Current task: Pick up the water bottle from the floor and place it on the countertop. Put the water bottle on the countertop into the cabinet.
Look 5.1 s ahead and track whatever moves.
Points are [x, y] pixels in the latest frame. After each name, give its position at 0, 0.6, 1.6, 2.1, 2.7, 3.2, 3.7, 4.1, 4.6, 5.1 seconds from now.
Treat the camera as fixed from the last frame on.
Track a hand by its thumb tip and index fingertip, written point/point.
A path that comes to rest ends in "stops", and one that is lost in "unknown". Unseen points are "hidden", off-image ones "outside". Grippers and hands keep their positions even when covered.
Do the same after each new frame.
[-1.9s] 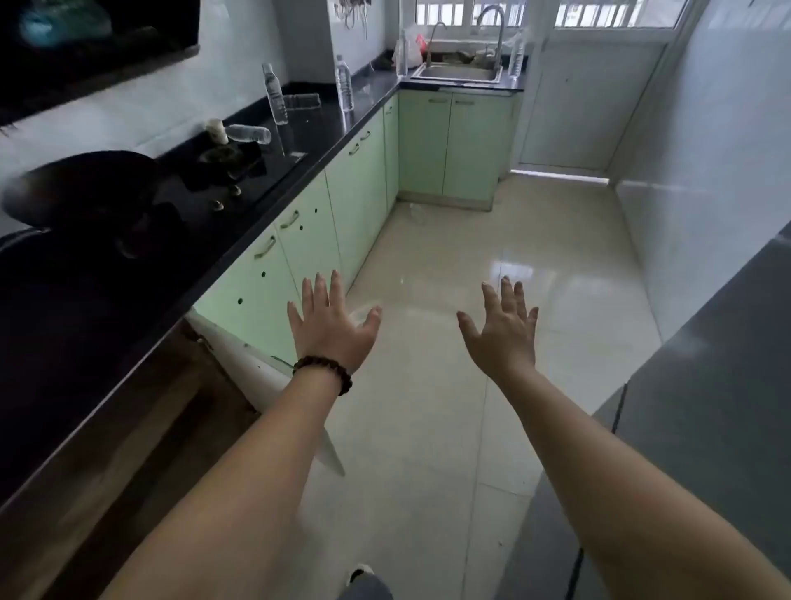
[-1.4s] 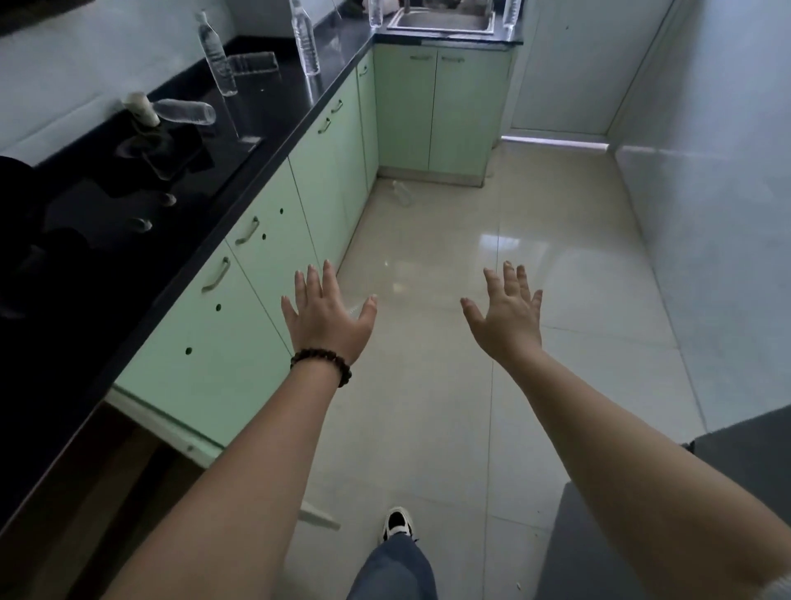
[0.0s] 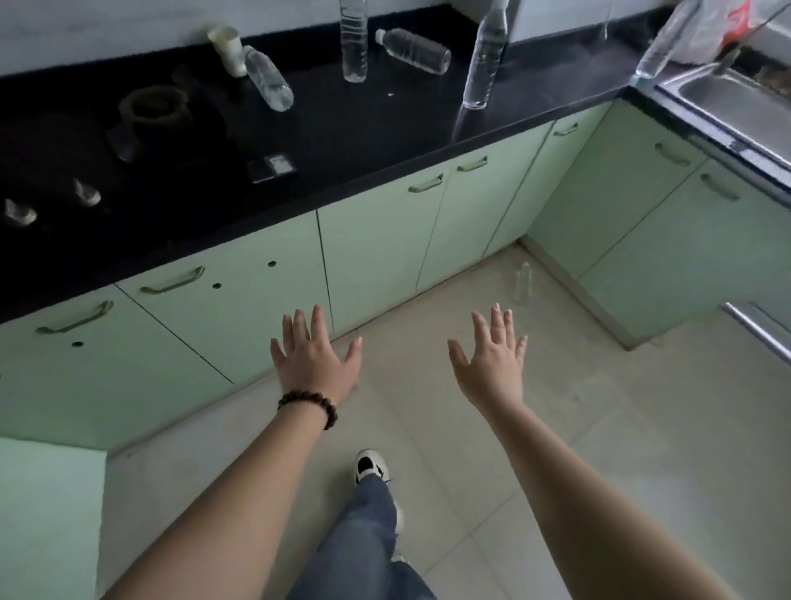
clear water bottle with green cap: [328, 381] [328, 381] [328, 381] [329, 380] [329, 376] [335, 275] [380, 141] [434, 77] [436, 57] [406, 61]
clear water bottle with white cap: [486, 56] [486, 56] [486, 56] [486, 56] [486, 56] [486, 56] [486, 56] [486, 56] [490, 47] [468, 40]
left hand: [355, 337]/[313, 304] [331, 314]/[289, 316] [348, 361]/[323, 381] [336, 368]/[326, 388] [339, 365]/[315, 386] [354, 264]/[315, 284] [399, 139]/[362, 142] [450, 85]/[416, 76] [450, 62]/[421, 51] [423, 66]/[390, 55]
right hand: [452, 337]/[478, 307] [404, 278]/[410, 256] [369, 326]/[362, 311] [361, 338]/[354, 323] [359, 323]/[351, 307] [389, 210]/[377, 186] [464, 130]/[468, 107] [503, 83]/[520, 57] [479, 62]/[490, 36] [460, 54]/[465, 34]

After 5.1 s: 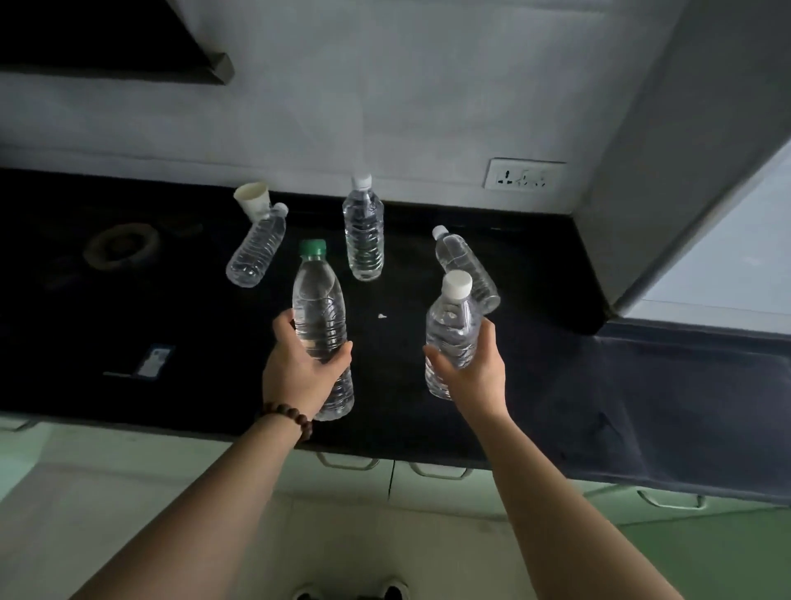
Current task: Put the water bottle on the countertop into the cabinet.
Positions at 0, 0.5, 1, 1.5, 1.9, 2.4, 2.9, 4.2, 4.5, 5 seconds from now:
clear water bottle with green cap: [323, 332] [16, 479] outside outside outside outside outside outside outside outside
clear water bottle with white cap: [451, 335] [219, 373] outside outside outside outside outside outside outside outside
left hand: [350, 345]/[304, 315] [68, 475]/outside outside unknown
right hand: [426, 349]/[459, 320] [143, 431]/[176, 379] outside outside outside outside outside outside outside outside

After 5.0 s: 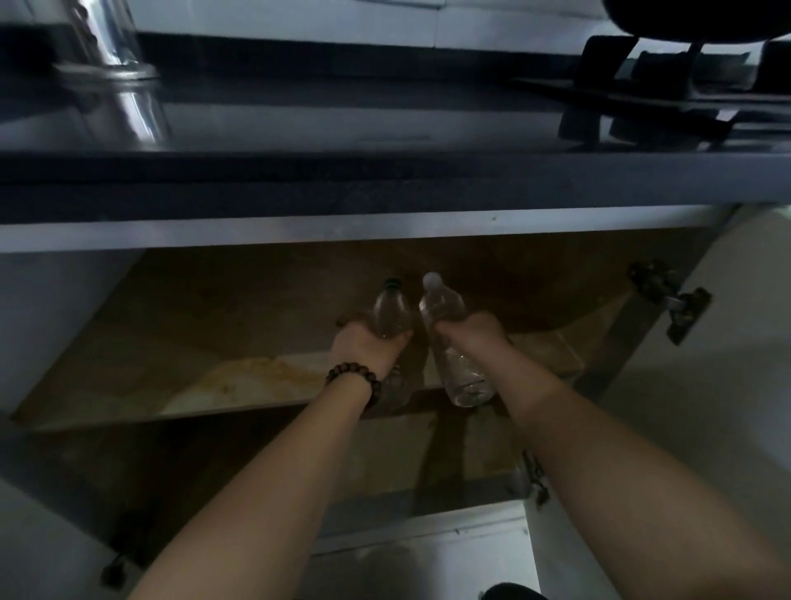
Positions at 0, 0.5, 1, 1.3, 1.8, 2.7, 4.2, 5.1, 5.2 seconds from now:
clear water bottle with green cap: [392, 343] [397, 345] [442, 323] [464, 313] [485, 324] hidden hidden hidden hidden
clear water bottle with white cap: [454, 341] [438, 334] [478, 324] [502, 313] [519, 315] hidden hidden hidden hidden
left hand: [411, 325]/[390, 332] [440, 408]/[399, 316] [493, 374]/[460, 320] [509, 360]/[479, 307] [519, 355]/[465, 300] outside/[710, 59] unknown
right hand: [433, 318]/[450, 326] [421, 364]/[440, 308] [475, 361]/[481, 320] [501, 347]/[503, 312] [517, 333]/[515, 320] outside unknown

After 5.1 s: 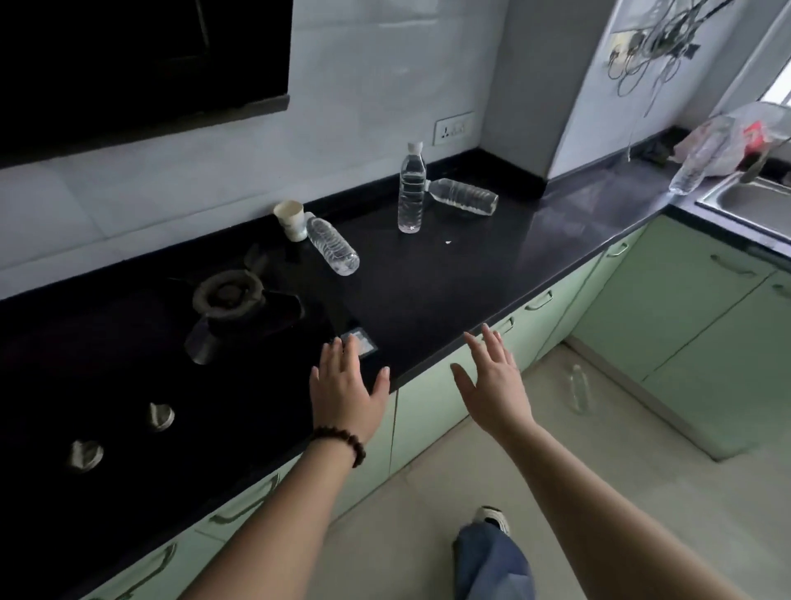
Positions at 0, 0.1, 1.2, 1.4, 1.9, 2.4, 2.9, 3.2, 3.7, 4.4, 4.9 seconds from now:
tapered clear water bottle with white cap: [331, 244] [331, 244] [329, 233] [332, 233] [363, 216] [351, 218] [327, 301] [309, 417] outside hidden hidden
clear water bottle with white cap: [412, 188] [412, 188] [412, 188] [412, 188] [408, 188] [401, 207] [364, 259] [335, 328] outside outside hidden
left hand: [383, 366]/[347, 334] [379, 344]/[344, 318] [353, 235]/[307, 233] [348, 243]/[316, 234] [380, 222]/[345, 210] [369, 221]/[331, 214] [349, 294]/[304, 301] [336, 396]/[283, 436] outside unknown
right hand: [453, 360]/[467, 327] [446, 330]/[455, 300] [415, 224]/[414, 208] [415, 224]/[417, 208] [398, 192]/[415, 165] [395, 208]/[400, 184] [366, 267]/[354, 234] [347, 344]/[317, 304] outside unknown

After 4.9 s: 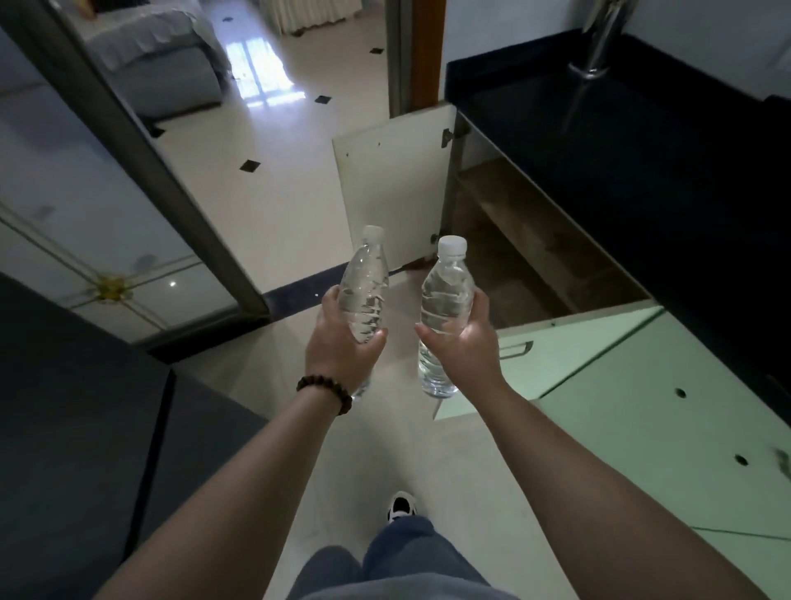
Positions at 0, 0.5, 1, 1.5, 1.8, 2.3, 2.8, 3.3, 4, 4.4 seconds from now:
tapered clear water bottle with white cap: [362, 308] [443, 204] [449, 176] [485, 219] [520, 235] [546, 231] [538, 238] [543, 241] [569, 253] [565, 248]
clear water bottle with white cap: [445, 318] [503, 231] [491, 195] [510, 244] [538, 263] [562, 253] [550, 250] [556, 252] [579, 262] [580, 260]
left hand: [387, 329]/[346, 289] [453, 222]/[441, 186] [448, 188]/[454, 166] [483, 231]/[487, 214] [518, 248]/[523, 229] [549, 240]/[547, 230] [543, 246]/[551, 233] [528, 271]/[556, 234] [552, 284]/[585, 262] [548, 269]/[567, 243]
right hand: [416, 323]/[454, 288] [479, 222]/[518, 218] [477, 182]/[507, 189] [502, 229]/[531, 240] [526, 251]/[551, 259] [553, 238]/[572, 246] [549, 238]/[560, 237] [534, 256]/[558, 244] [560, 266]/[582, 254] [553, 261]/[579, 262]

